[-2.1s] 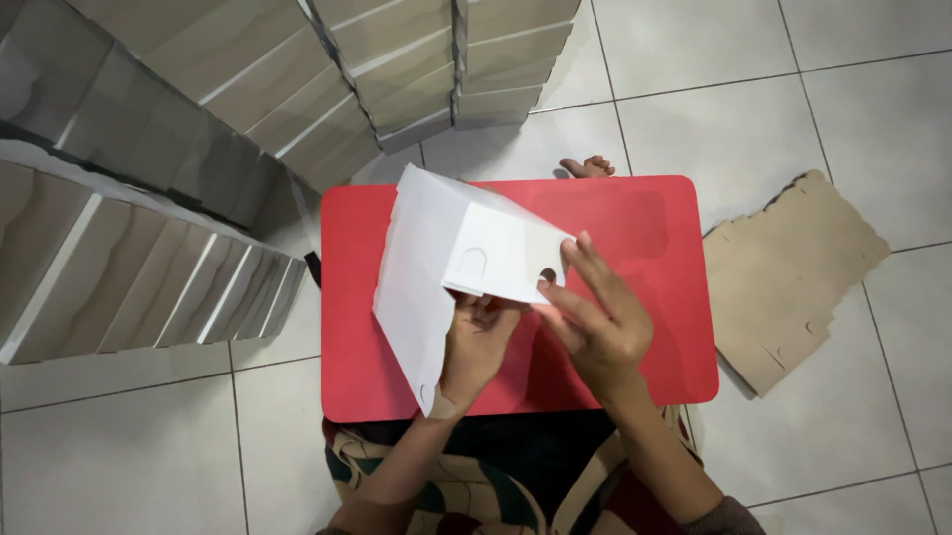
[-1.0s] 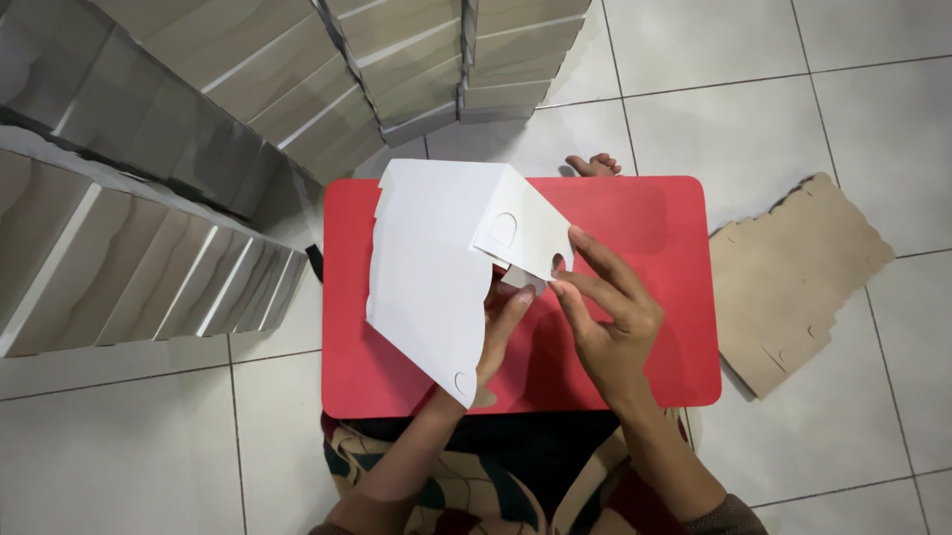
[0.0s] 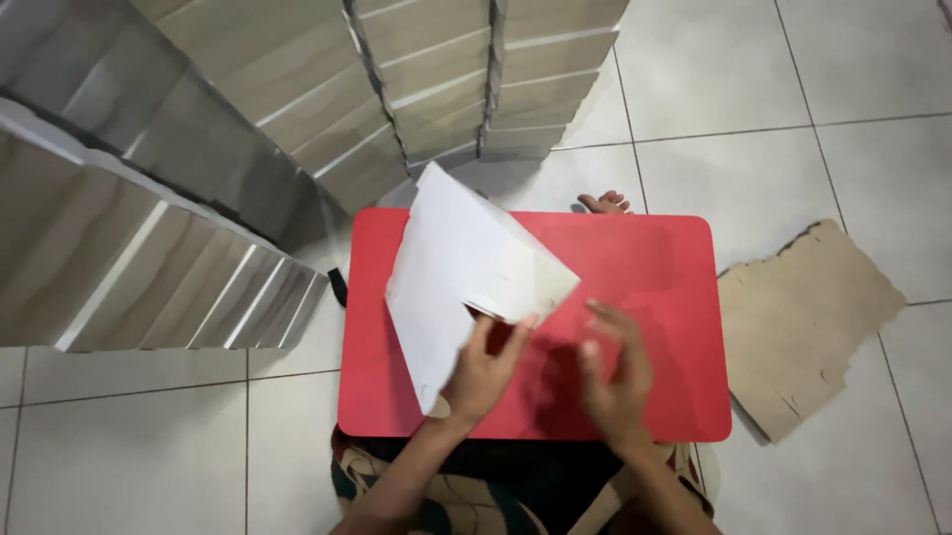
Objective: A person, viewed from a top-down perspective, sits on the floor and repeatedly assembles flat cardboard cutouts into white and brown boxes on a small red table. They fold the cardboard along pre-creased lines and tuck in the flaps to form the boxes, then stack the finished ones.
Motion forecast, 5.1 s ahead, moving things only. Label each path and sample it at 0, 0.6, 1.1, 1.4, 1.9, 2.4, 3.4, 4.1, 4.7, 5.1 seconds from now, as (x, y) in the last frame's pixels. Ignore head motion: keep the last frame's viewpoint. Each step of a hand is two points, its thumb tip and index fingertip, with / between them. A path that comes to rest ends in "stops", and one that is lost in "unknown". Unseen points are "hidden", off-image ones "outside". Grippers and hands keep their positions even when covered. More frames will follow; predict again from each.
white and brown cardboard box: (466, 279) (580, 349) (618, 341) (558, 425) (582, 390) (592, 376) (636, 386) (545, 377) (535, 351) (516, 335)
left hand: (530, 322)/(520, 300) (464, 336)/(459, 304) (434, 407)/(366, 367) (475, 484)/(562, 403) (534, 372)/(546, 315) (547, 402)/(560, 336) (634, 485)/(674, 415) (584, 413)/(574, 421) (555, 373)/(533, 399) (561, 381)/(565, 377)
right hand: (592, 343)/(588, 325) (631, 348)/(623, 300) (654, 394)/(651, 354) (598, 503)/(601, 345) (549, 515)/(566, 399) (562, 479)/(621, 371) (650, 490)/(735, 375) (614, 399)/(628, 361) (577, 414)/(613, 372) (580, 402)/(593, 385)

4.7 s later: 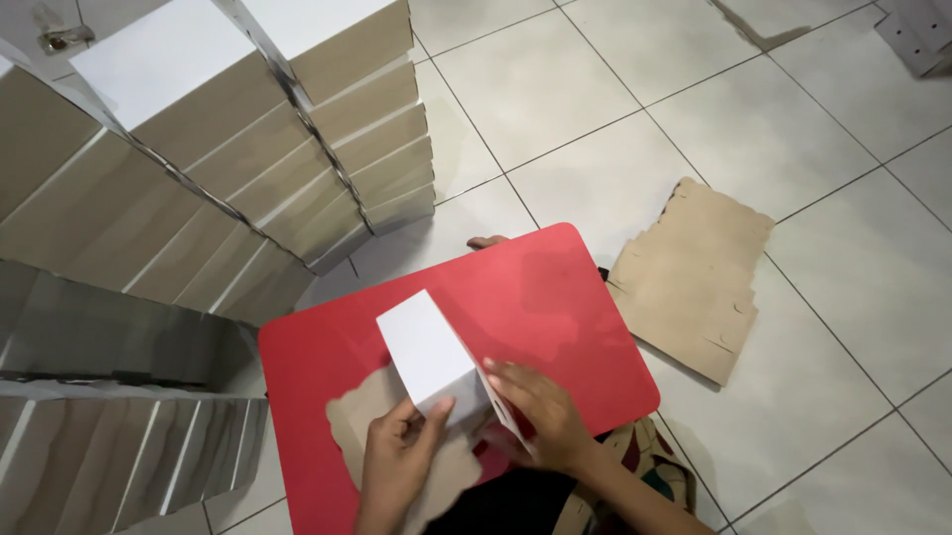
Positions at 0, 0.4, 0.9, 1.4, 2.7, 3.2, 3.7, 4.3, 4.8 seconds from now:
white and brown cardboard box: (424, 389) (403, 381) (408, 375) (401, 382) (410, 405) (401, 423) (386, 418) (375, 406) (375, 401)
left hand: (447, 402)/(439, 433) (459, 407)/(467, 401) (454, 402)/(450, 393) (449, 407)/(448, 394) (481, 430)/(471, 396) (465, 430)/(447, 389) (452, 410)/(440, 386) (437, 417)/(444, 412) (434, 419)/(439, 400)
right hand: (485, 431)/(493, 380) (480, 419)/(482, 399) (475, 407)/(485, 411) (469, 407)/(477, 415) (472, 421)/(507, 347) (472, 423)/(472, 378) (469, 406)/(462, 399) (465, 411)/(460, 407) (458, 412)/(456, 409)

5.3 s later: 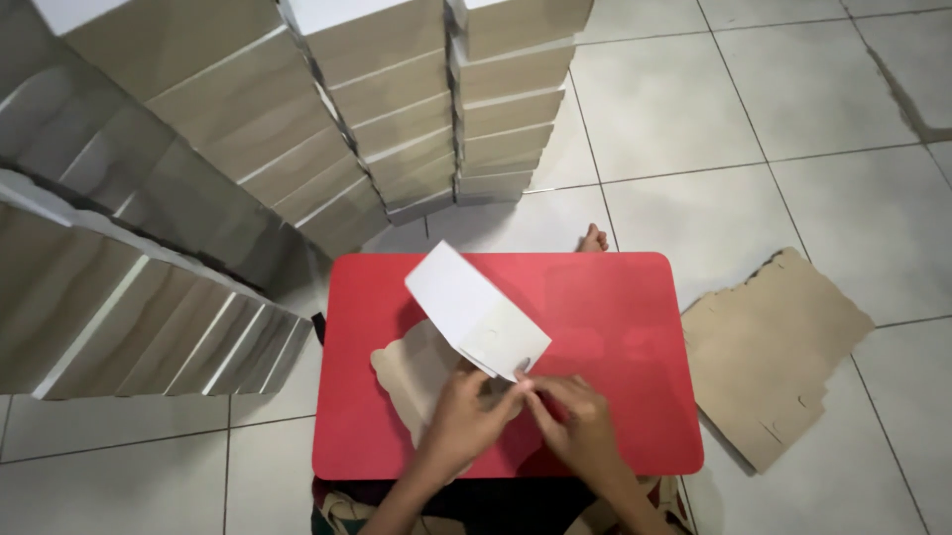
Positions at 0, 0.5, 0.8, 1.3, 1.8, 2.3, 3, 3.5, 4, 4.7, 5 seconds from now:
white and brown cardboard box: (461, 330) (448, 328) (449, 343) (437, 333) (445, 333) (470, 337) (468, 331) (476, 338) (522, 364) (550, 286) (553, 289)
left hand: (529, 381)/(528, 372) (482, 385)/(487, 373) (485, 399)/(481, 366) (472, 392)/(468, 397) (461, 390)/(466, 379) (479, 402)/(485, 401) (480, 391)/(482, 377) (478, 399)/(488, 396) (505, 432)/(490, 432) (575, 337)/(568, 316) (561, 357)/(538, 352)
right hand: (526, 393)/(522, 383) (567, 361)/(562, 370) (514, 392)/(523, 343) (497, 380)/(509, 346) (508, 376)/(513, 354) (578, 365)/(553, 331) (526, 406)/(574, 323) (514, 390)/(564, 327) (589, 303)/(600, 228) (592, 321)/(588, 331) (595, 336)/(585, 343)

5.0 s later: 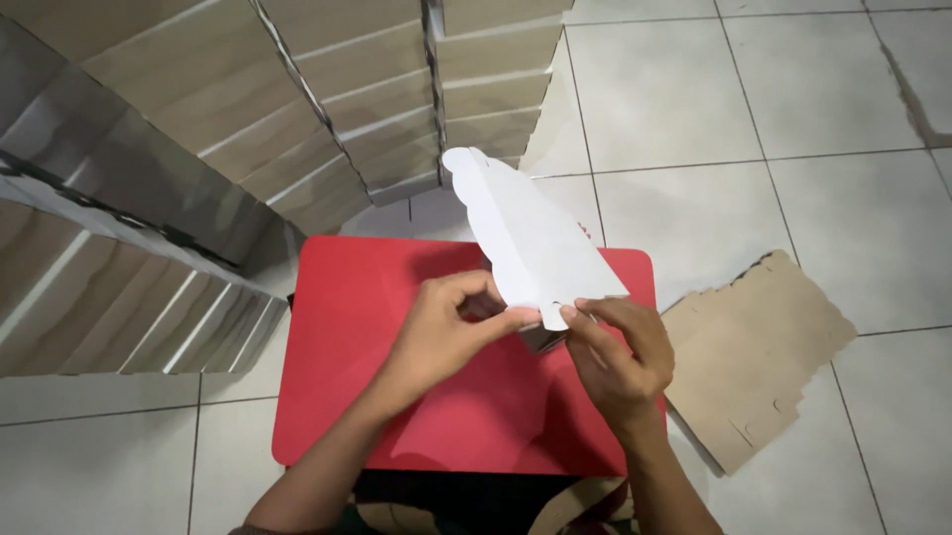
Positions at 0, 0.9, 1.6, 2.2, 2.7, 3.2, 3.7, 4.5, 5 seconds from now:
white and brown cardboard box: (535, 253) (494, 280) (471, 303) (525, 330) (545, 340) (566, 322) (561, 297) (554, 301) (554, 305)
left hand: (540, 321)/(517, 315) (532, 331)/(539, 313) (472, 344)/(477, 337) (445, 383)/(450, 390) (550, 332)/(528, 339) (555, 352)/(567, 337) (563, 321)/(579, 297) stops
right hand: (576, 303)/(565, 308) (543, 329)/(551, 330) (624, 301)/(628, 286) (617, 307)/(614, 308) (574, 364)/(577, 352) (584, 342)/(599, 336) (614, 325)/(606, 312) (605, 298)/(610, 300) (584, 309)/(594, 304)

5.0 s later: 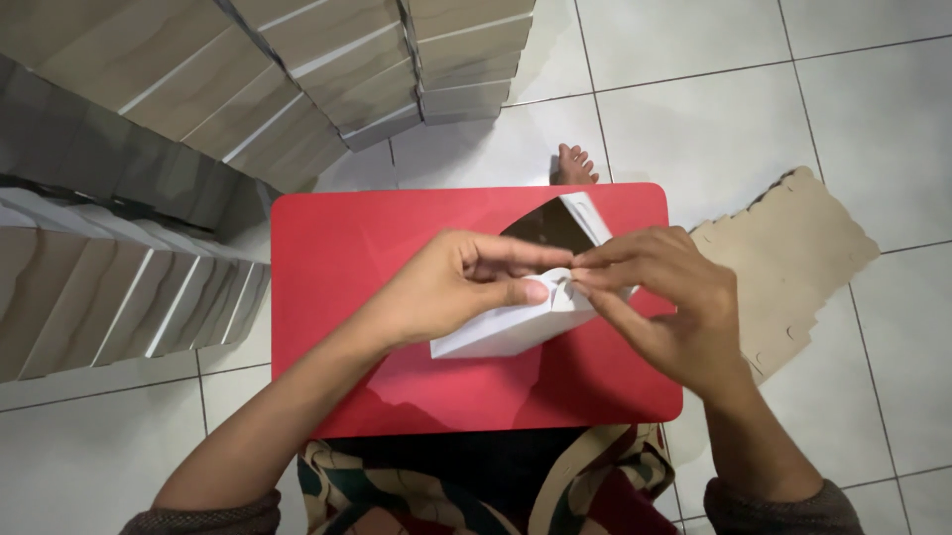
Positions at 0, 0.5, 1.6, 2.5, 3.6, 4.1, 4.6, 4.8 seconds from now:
white and brown cardboard box: (535, 282) (545, 274) (502, 334) (482, 300) (524, 262) (524, 250) stops
left hand: (547, 295)/(569, 259) (561, 309)/(563, 263) (563, 353)/(551, 313) (496, 240)/(515, 255) (466, 335)/(479, 278) (471, 317)/(499, 244) (479, 324)/(496, 241) (508, 325)/(497, 243)
right hand: (572, 286)/(584, 281) (570, 300)/(571, 294) (565, 318)/(575, 330) (608, 374)/(637, 225) (598, 282)/(584, 248) (580, 299)/(600, 233) (586, 301)/(596, 258) (575, 300)/(595, 259)

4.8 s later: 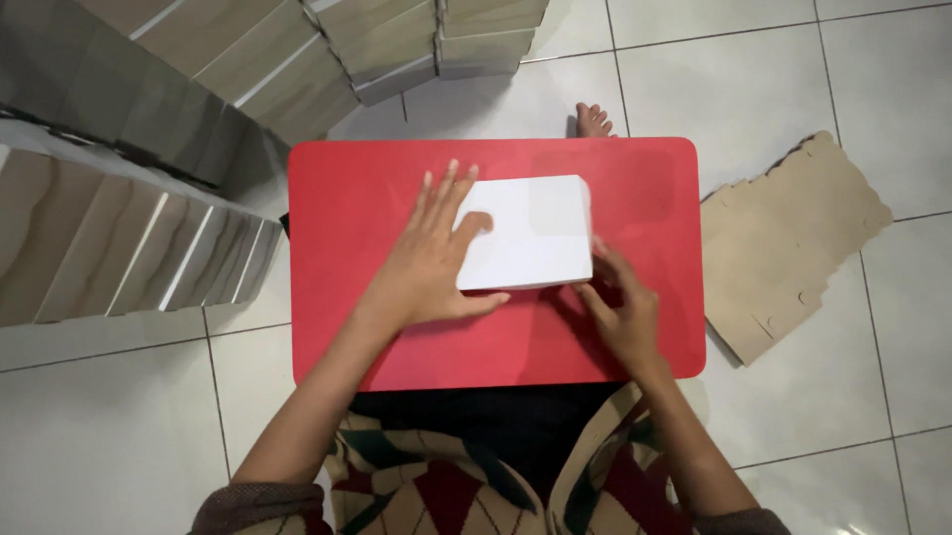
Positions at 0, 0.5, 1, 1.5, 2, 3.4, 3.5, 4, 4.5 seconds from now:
white and brown cardboard box: (521, 233) (525, 231) (515, 230) (513, 230) (514, 261) outside outside hidden hidden
left hand: (507, 310)/(497, 224) (515, 299)/(533, 226) (512, 313)/(526, 230) (482, 240)/(512, 207) (487, 311)/(441, 257) outside outside (391, 241)/(379, 209) (520, 185)/(530, 167)
right hand: (576, 284)/(598, 242) (574, 277)/(577, 272) (604, 263)/(611, 230) (563, 231)/(575, 183) (582, 280)/(572, 252) outside outside (454, 198)/(455, 148) (541, 244)/(531, 188)

